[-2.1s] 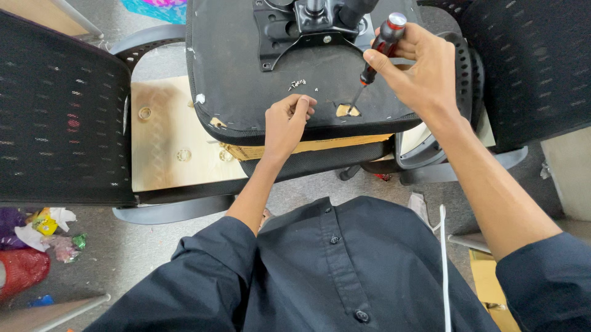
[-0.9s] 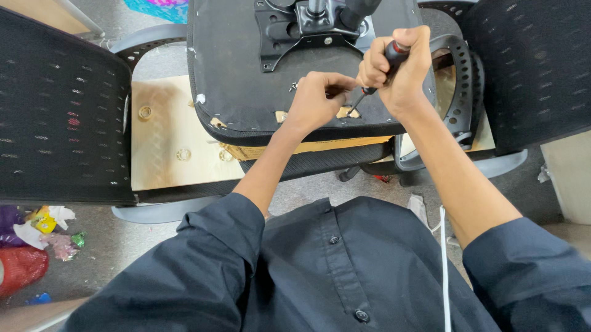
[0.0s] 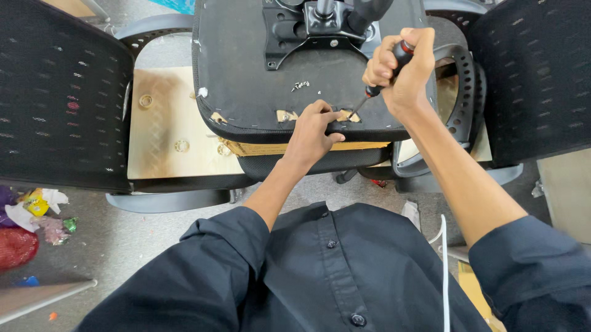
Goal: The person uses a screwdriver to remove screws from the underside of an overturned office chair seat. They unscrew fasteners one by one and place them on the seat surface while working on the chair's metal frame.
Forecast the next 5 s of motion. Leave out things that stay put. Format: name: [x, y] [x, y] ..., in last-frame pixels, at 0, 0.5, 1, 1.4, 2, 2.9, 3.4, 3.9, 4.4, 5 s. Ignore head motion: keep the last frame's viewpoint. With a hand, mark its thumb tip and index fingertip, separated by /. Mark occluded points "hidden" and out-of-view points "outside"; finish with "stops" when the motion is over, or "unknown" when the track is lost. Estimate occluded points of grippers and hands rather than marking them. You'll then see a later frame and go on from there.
right hand: [409, 30]/[399, 67] [396, 29]/[383, 56] [409, 27]/[398, 64] [406, 23]/[390, 45] [427, 30]/[403, 61] [412, 35]/[391, 43] [392, 46]/[395, 43] [379, 56]/[392, 25] [384, 63]/[397, 42] [390, 57]/[394, 28]

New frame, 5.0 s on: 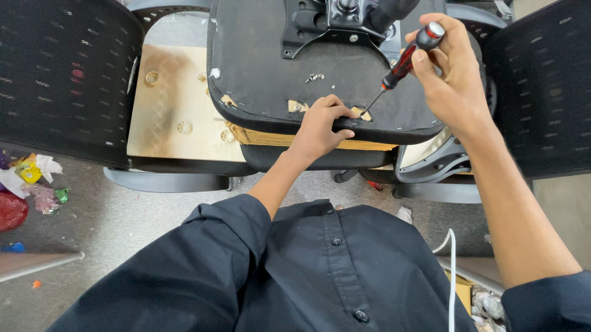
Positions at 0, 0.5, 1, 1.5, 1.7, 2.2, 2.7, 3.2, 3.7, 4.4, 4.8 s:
right hand: [414, 53]/[422, 23] [407, 59]/[421, 31] [425, 55]/[428, 24] [411, 60]/[422, 31] [424, 54]/[430, 21] [411, 55]/[425, 33] [431, 56]/[431, 22] [410, 62]/[429, 28] [410, 58]/[425, 38] [420, 71]/[427, 47] [410, 65]/[413, 58]

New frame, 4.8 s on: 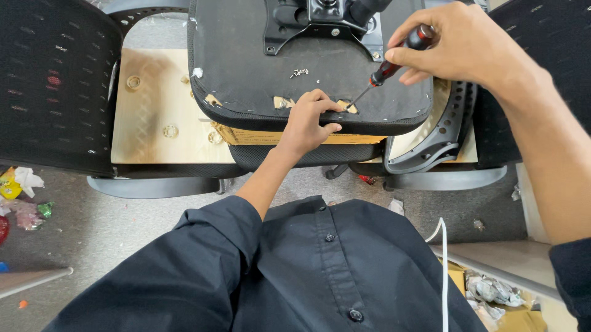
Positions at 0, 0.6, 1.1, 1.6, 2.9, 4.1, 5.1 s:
right hand: [392, 57]/[394, 50] [387, 68]/[399, 63] [396, 80]/[376, 50] [384, 61]/[389, 54] [388, 84]/[370, 46] [384, 69]/[380, 46] [385, 82]/[374, 42]

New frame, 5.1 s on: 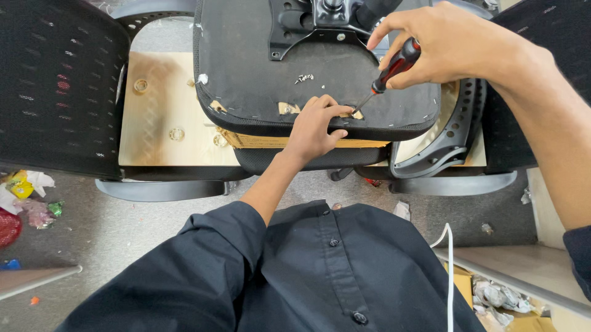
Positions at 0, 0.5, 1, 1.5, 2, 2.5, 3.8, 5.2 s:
right hand: [392, 86]/[380, 46] [389, 73]/[391, 56] [377, 69]/[401, 63] [403, 86]/[393, 63] [392, 73]/[389, 56] [382, 80]/[389, 54] [397, 86]/[377, 57] [387, 77]/[391, 64]

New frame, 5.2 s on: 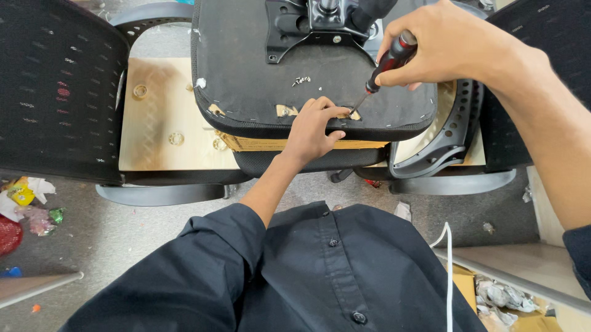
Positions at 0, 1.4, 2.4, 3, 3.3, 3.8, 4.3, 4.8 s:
red and black screwdriver: [380, 76] [386, 80] [384, 82] [381, 84] [383, 81] [377, 82] [361, 81] [368, 83]
left hand: [342, 136]/[347, 112] [341, 136]/[347, 112] [341, 138]/[348, 113] [341, 138]/[348, 113] [341, 138]/[348, 113] [342, 137]/[346, 111] [345, 122]/[337, 108] [341, 120]/[338, 112]
right hand: [385, 78]/[388, 66] [380, 68]/[393, 56] [389, 88]/[376, 64] [382, 85]/[377, 62] [377, 92]/[377, 61] [387, 88]/[363, 61] [359, 81]/[353, 58] [363, 76]/[372, 62]

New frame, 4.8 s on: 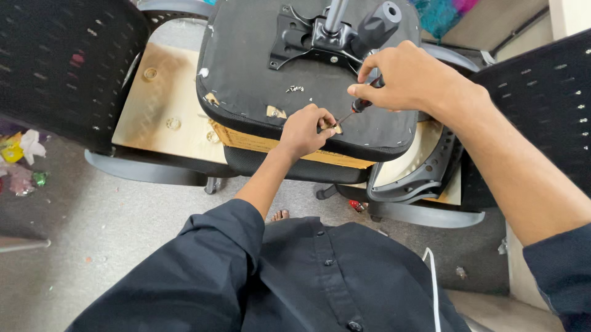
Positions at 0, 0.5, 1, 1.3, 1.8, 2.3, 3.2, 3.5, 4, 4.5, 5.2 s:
right hand: [360, 93]/[370, 82] [361, 111]/[363, 81] [366, 102]/[364, 67] [358, 106]/[367, 72] [374, 103]/[374, 77] [367, 87]/[374, 77] [365, 101]/[360, 77] [349, 93]/[366, 69] [370, 100]/[359, 79] [364, 80]/[368, 71] [364, 77]/[371, 74]

